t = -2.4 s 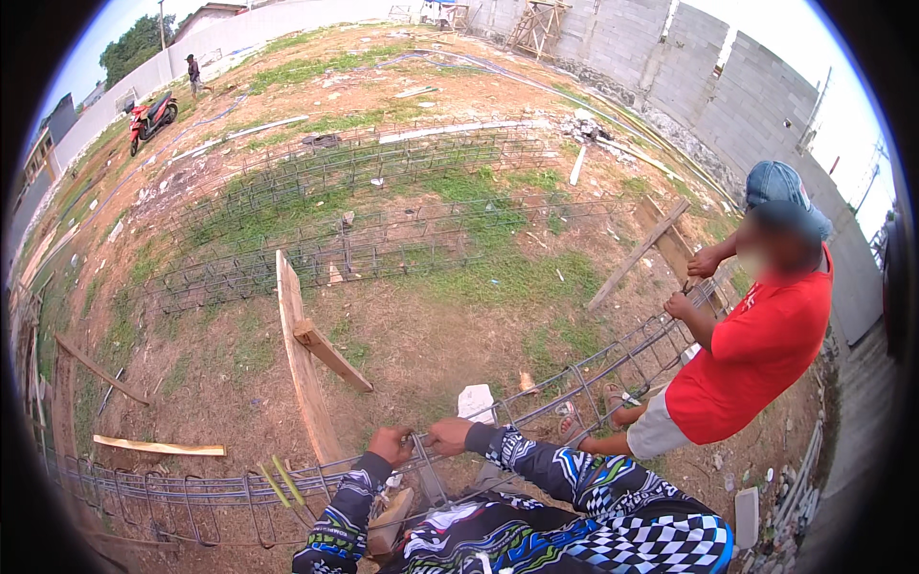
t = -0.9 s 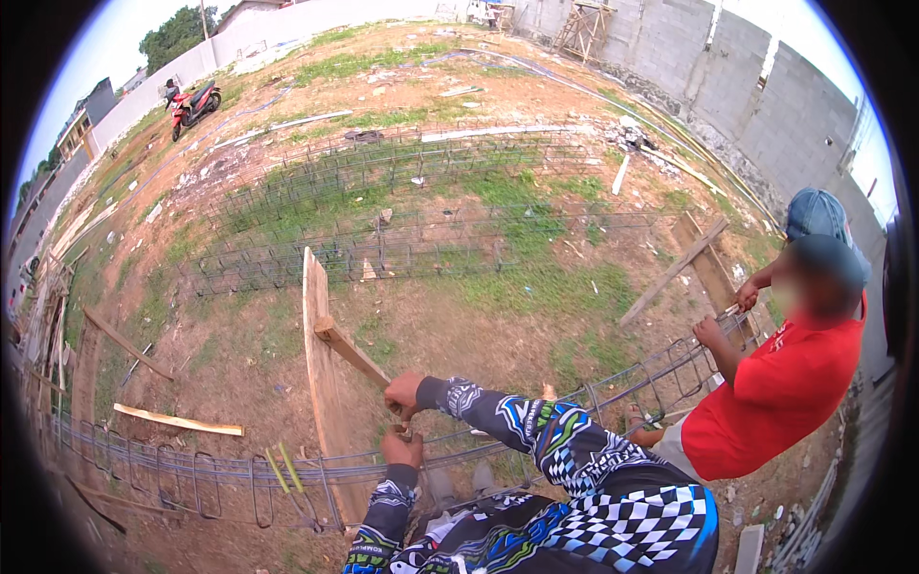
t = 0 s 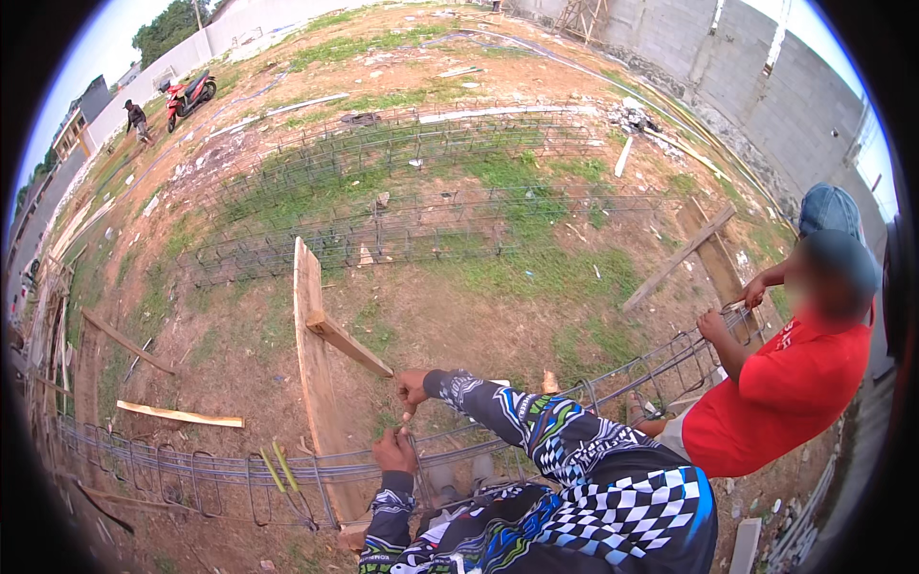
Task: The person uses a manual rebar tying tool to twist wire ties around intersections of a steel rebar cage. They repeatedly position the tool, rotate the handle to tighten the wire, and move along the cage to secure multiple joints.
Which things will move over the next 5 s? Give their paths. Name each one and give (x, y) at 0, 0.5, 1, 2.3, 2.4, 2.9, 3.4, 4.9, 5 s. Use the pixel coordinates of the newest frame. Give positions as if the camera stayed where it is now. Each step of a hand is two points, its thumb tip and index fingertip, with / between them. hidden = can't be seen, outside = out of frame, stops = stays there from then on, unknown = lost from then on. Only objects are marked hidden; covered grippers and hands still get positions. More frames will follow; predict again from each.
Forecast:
pincers with yellow-green handles: (287, 482) (287, 482) (287, 482) (287, 482) (285, 490) (286, 456) (451, 378) (445, 311) (442, 310)
thin tie wire: (405, 419) (403, 427) (392, 428) hidden hidden hidden (407, 439) stops
left hand: (403, 432)/(400, 433) (403, 431)/(400, 435) (410, 434)/(396, 426) (427, 430)/(411, 418) (424, 436)/(409, 422) (406, 441)/(397, 438) (431, 443)/(420, 444) (375, 488)/(386, 480) (378, 488)/(389, 481)
right hand: (408, 418)/(411, 405) (410, 420)/(415, 412) (392, 427)/(387, 417) (297, 479)/(281, 487) (297, 485)/(286, 492) (305, 443)/(309, 437) (485, 357)/(456, 367) (444, 328)/(421, 301) (439, 330)/(414, 307)

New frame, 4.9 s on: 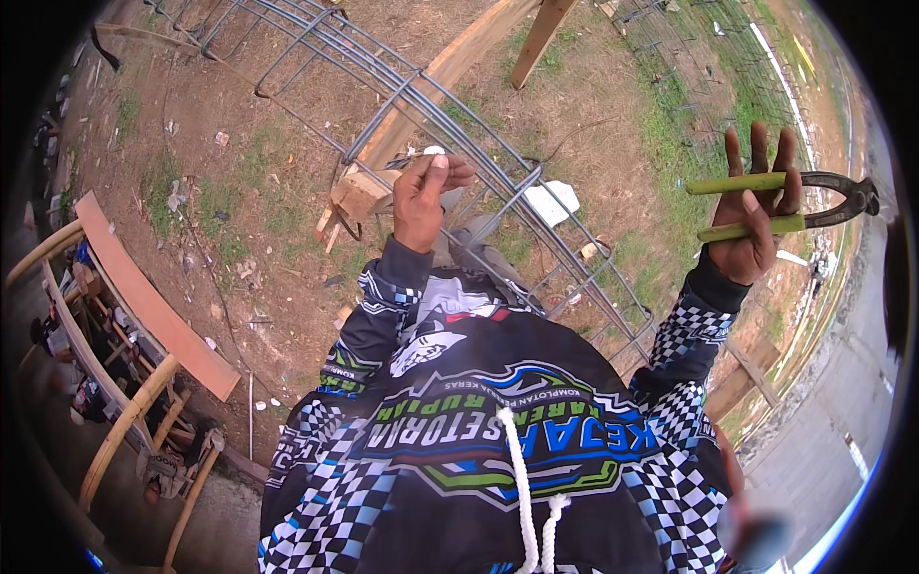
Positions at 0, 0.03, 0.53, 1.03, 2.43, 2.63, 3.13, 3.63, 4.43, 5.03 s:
pincers with yellow-green handles: (783, 202) (785, 200) (654, 143) (672, 192) (596, 154) (592, 197) (589, 199) (593, 200) (604, 175) (605, 172)
left hand: (445, 164)/(461, 167) (447, 168)/(461, 171) (517, 217)/(482, 190) (511, 217)/(499, 215) (516, 220)/(506, 219) (517, 223)/(506, 221) (510, 216)/(498, 216) (508, 219)/(499, 217) (505, 226)/(492, 221) (509, 224)/(494, 200)
right hand: (756, 197)/(791, 171) (751, 189)/(780, 159) (688, 178)/(664, 149) (700, 212)/(664, 181) (638, 156)/(620, 138) (617, 217)/(615, 192) (610, 229)/(615, 203) (606, 224)/(613, 200) (616, 198)/(627, 193) (651, 203)/(630, 163)

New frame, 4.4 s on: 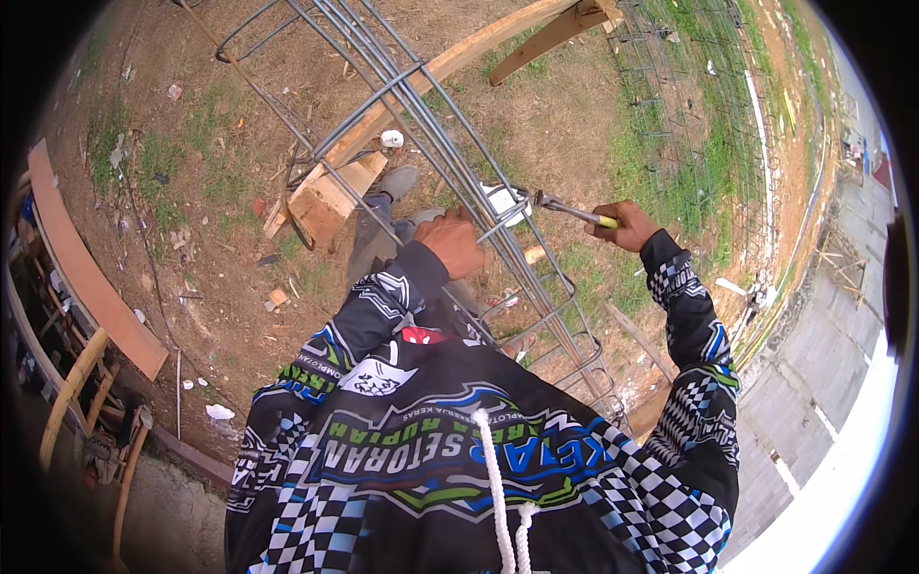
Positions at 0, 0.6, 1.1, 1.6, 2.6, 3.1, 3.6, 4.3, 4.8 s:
pincers with yellow-green handles: (579, 212) (585, 214) (582, 209) (590, 224) (771, 319) (519, 280) (518, 266) (594, 243) (594, 233)
thin tie wire: (528, 195) (529, 198) (530, 199) (534, 201) hidden hidden hidden (512, 216) (519, 216)
left hand: (469, 250)/(455, 240) (474, 248)/(459, 217) (474, 250)/(462, 231) (486, 247)/(464, 237) (484, 182)/(502, 175) (478, 176)/(489, 170) (479, 186)/(491, 179) (484, 200)/(497, 193) (490, 201)/(502, 198)
right hand: (586, 237)/(596, 231) (623, 253)/(611, 209) (633, 234)/(600, 207) (624, 245)/(613, 235) (742, 326)/(766, 310) (518, 315)/(520, 312) (512, 301)/(524, 303) (604, 277)/(595, 230) (603, 257)/(588, 205)

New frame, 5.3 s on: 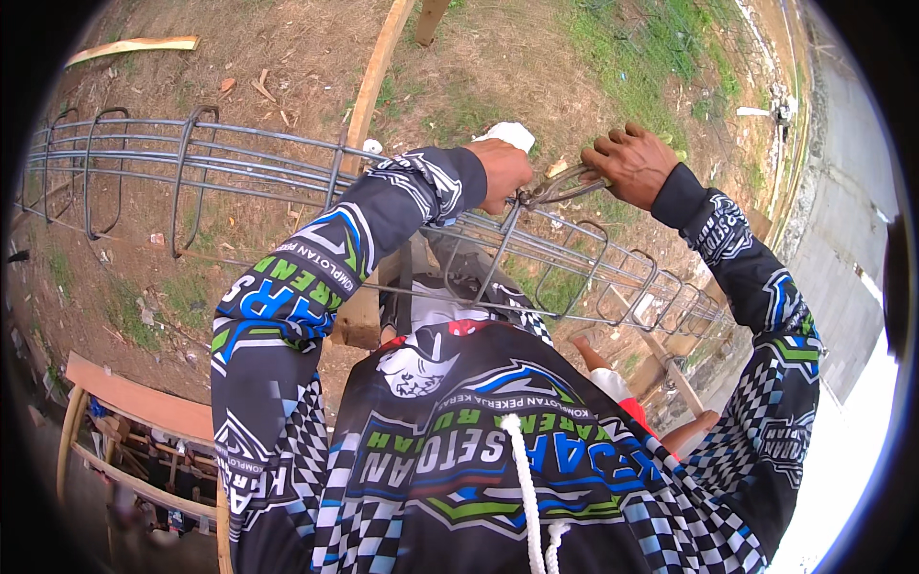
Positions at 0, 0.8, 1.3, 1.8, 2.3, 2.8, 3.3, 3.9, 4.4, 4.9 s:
pincers with yellow-green handles: (572, 184) (578, 203) (575, 186) (584, 196) (575, 232) (571, 231) (593, 203) (580, 236) (582, 192) (594, 175)
left hand: (488, 191)/(496, 178) (490, 202)/(498, 186) (492, 202)/(504, 187) (495, 198)/(505, 185) (493, 199)/(504, 185) (491, 201)/(500, 184) (490, 197)/(501, 183) (492, 202)/(500, 187) (489, 197)/(497, 174) (587, 204)/(564, 157)
right hand: (599, 162)/(588, 144) (607, 220)/(614, 203) (613, 197)/(616, 177) (619, 217)/(606, 183) (590, 249)/(603, 251) (585, 252)/(599, 249) (623, 233)/(623, 189) (589, 290)/(608, 282) (617, 209)/(621, 176) (590, 163)/(614, 168)

